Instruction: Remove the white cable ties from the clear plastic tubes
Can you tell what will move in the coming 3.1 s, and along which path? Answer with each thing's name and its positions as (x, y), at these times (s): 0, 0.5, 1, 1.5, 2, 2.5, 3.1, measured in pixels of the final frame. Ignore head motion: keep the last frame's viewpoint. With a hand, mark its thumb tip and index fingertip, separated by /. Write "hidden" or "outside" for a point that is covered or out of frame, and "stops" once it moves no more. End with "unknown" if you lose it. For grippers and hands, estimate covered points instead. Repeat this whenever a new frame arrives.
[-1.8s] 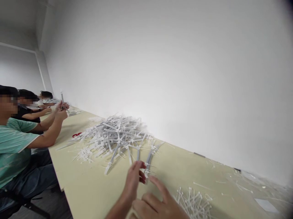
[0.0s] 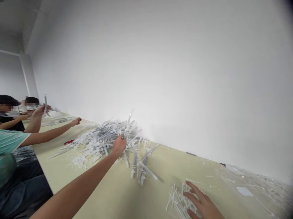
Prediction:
Y-shaped clear plastic tube with white cable ties: (125, 134) (163, 177) (176, 173) (198, 159) (202, 156) (200, 158) (201, 155)
left hand: (128, 137)/(126, 137) (165, 163)/(170, 164) (173, 159)/(183, 166) (192, 143)/(203, 152) (196, 141)/(206, 150) (194, 141)/(203, 150) (199, 143)/(209, 152)
right hand: (191, 209)/(183, 196) (189, 191)/(184, 189) (194, 184)/(185, 186) (210, 185)/(205, 190) (217, 184)/(212, 186) (221, 193)/(222, 202) (224, 200)/(225, 209)

